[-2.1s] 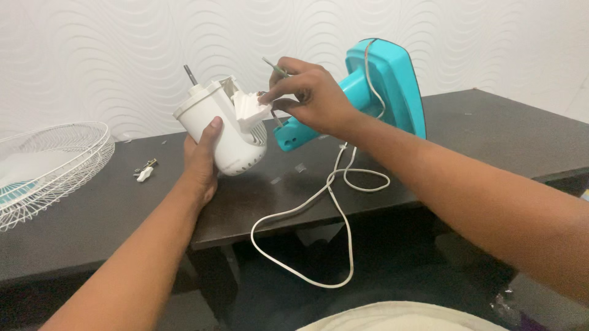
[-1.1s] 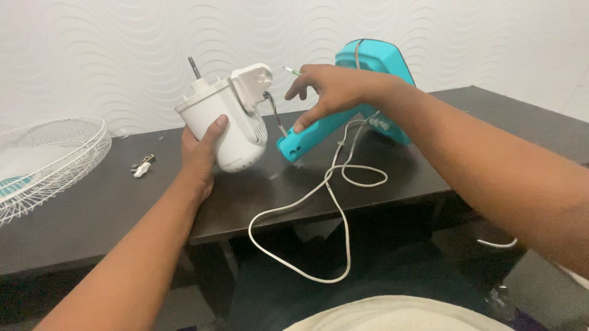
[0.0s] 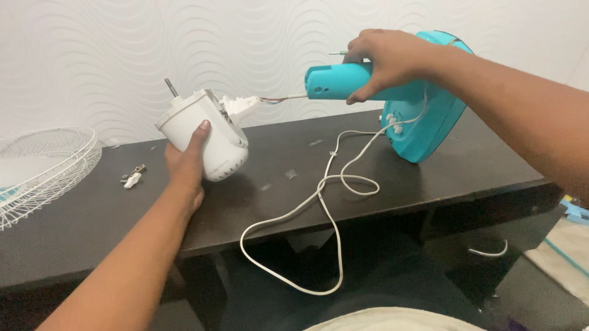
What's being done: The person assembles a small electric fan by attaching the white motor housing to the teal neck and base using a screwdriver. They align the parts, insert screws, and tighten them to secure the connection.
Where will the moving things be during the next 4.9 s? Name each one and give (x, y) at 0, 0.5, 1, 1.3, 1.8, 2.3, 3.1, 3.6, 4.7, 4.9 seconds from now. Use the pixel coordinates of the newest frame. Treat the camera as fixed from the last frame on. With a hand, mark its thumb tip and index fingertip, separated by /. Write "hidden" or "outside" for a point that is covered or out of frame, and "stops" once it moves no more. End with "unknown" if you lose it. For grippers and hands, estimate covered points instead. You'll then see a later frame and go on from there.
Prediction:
white fan motor housing: (205, 134) (211, 134) (217, 132) (218, 131) (218, 133) (220, 130) (231, 129) (235, 132) (234, 125) (238, 122)
teal fan base with neck: (405, 93) (394, 100) (372, 108) (366, 99) stops
small green screwdriver: (341, 53) (321, 86) (302, 103) (290, 103) (268, 102) (284, 107) (277, 86) (275, 79) (253, 62) (256, 61)
left hand: (206, 124)/(196, 126) (212, 127)/(197, 121) (221, 127)/(204, 120) (224, 128)/(204, 116) (225, 129)/(207, 116) (227, 128)/(210, 115) (242, 139)/(216, 114) (243, 136)/(225, 118) (260, 120)/(180, 125) (256, 116)/(188, 116)
right hand: (357, 106)/(353, 63) (340, 128)/(330, 97) (312, 142)/(308, 114) (257, 116)/(261, 104) (247, 128)/(240, 109) (264, 121)/(263, 112) (263, 110)/(263, 104) (259, 104)/(264, 100) (243, 92)/(237, 83) (247, 93)/(236, 74)

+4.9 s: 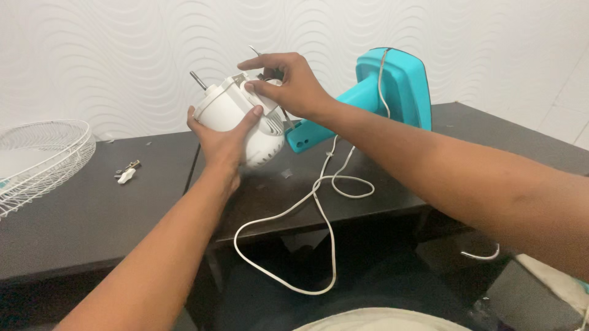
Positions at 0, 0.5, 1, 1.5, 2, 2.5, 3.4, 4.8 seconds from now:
white fan motor housing: (240, 118) (241, 124) (248, 127) (249, 126) (246, 124) (245, 125) (241, 125) (236, 113)
teal fan base with neck: (379, 95) (379, 95) (379, 95) (379, 95) (379, 95) (392, 92) (404, 83) (400, 102)
small green screwdriver: (261, 56) (249, 63) (242, 58) (227, 58) (285, 71) hidden hidden hidden
left hand: (260, 112)/(189, 110) (252, 112)/(207, 115) (241, 110)/(218, 113) (236, 110)/(244, 113) (237, 109)/(241, 110) (236, 112)/(227, 116) (258, 123)/(199, 120) (269, 122)/(189, 98)
right hand: (251, 89)/(241, 68) (241, 91)/(244, 81) (236, 90)/(244, 84) (222, 87)/(233, 81) (285, 98)/(294, 85) (336, 115)/(327, 98) (339, 113)/(333, 89) (347, 124)/(334, 106)

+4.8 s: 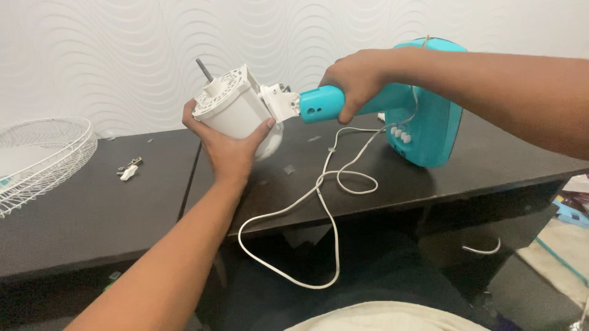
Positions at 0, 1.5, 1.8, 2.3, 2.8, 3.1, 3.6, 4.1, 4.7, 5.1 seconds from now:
white fan motor housing: (238, 112) (253, 120) (255, 121) (252, 121) (246, 120) (248, 119) (254, 121) (257, 121) (243, 129) (244, 152)
teal fan base with neck: (405, 101) (399, 108) (400, 107) (414, 102) (411, 103) (408, 104) (406, 111) (413, 108) (395, 100) (384, 99)
left hand: (271, 121)/(191, 97) (279, 128)/(210, 99) (282, 131)/(214, 99) (280, 131)/(211, 100) (273, 126)/(205, 106) (275, 125)/(206, 104) (279, 129)/(214, 102) (279, 131)/(220, 105) (255, 115)/(204, 114) (270, 133)/(239, 95)
right hand: (349, 123)/(336, 106) (335, 130)/(321, 109) (341, 133)/(329, 115) (347, 125)/(341, 109) (343, 125)/(335, 108) (340, 128)/(330, 109) (338, 130)/(323, 109) (343, 129)/(322, 98) (322, 122)/(305, 111) (314, 124)/(299, 116)

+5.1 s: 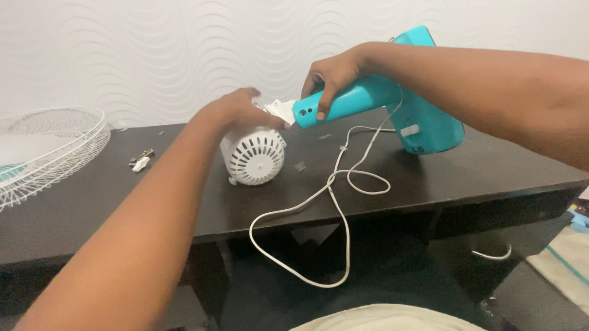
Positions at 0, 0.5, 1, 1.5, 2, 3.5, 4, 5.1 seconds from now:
teal fan base with neck: (401, 95) (402, 97) (403, 102) (400, 99) (404, 100) (416, 97) (406, 94) (395, 93)
small green screwdriver: hidden hidden hidden (308, 101) (316, 101) (328, 92) (318, 89) (307, 92)
left hand: (280, 129)/(249, 90) (288, 135)/(268, 112) (283, 146)/(274, 122) (284, 146)/(277, 122) (285, 148)/(279, 122) (284, 146)/(271, 117) (280, 141)/(266, 111) (283, 144)/(271, 115)
right hand: (324, 121)/(308, 113) (323, 121)/(307, 116) (323, 129)/(311, 132) (327, 131)/(309, 107) (308, 151)/(310, 114) (313, 139)/(320, 103) (303, 139)/(310, 102) (297, 144)/(301, 106)

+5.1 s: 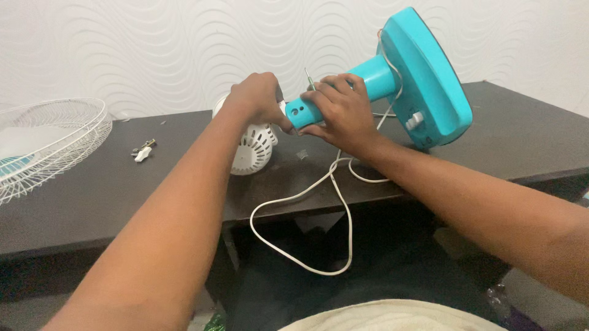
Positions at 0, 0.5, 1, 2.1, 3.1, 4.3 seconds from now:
teal fan base with neck: (403, 81) (402, 82) (389, 77) stops
left hand: (287, 136)/(274, 107) (285, 135)/(273, 108) (282, 130)/(266, 102) (287, 133)/(268, 106) (170, 107)/(167, 95) (148, 141)/(158, 137)
right hand: (301, 136)/(305, 96) (300, 134)/(303, 96) (294, 128)/(297, 92) stops

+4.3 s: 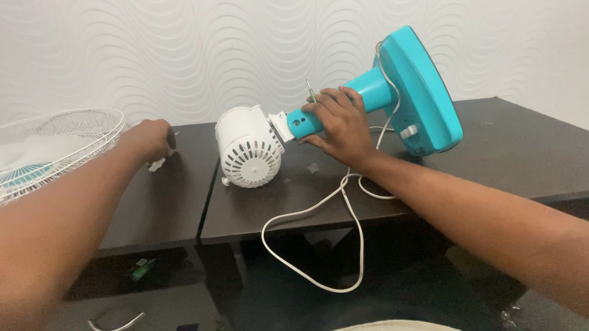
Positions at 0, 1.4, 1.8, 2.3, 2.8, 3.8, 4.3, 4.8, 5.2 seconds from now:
metal bolt: (171, 150) (289, 112) (294, 121) (297, 123) (294, 122) (299, 125) stops
small metal screw: (150, 160) (150, 160) (150, 160) (150, 160) (150, 160) (150, 160) (145, 163) (163, 140) (181, 119)
left hand: (162, 150)/(172, 147) (284, 116)/(280, 109) (289, 127)/(283, 119) (294, 128)/(285, 116) (291, 124)/(286, 97) (157, 143)/(176, 141) (144, 162)/(154, 156) (142, 163)/(150, 162) (178, 127)/(176, 123)

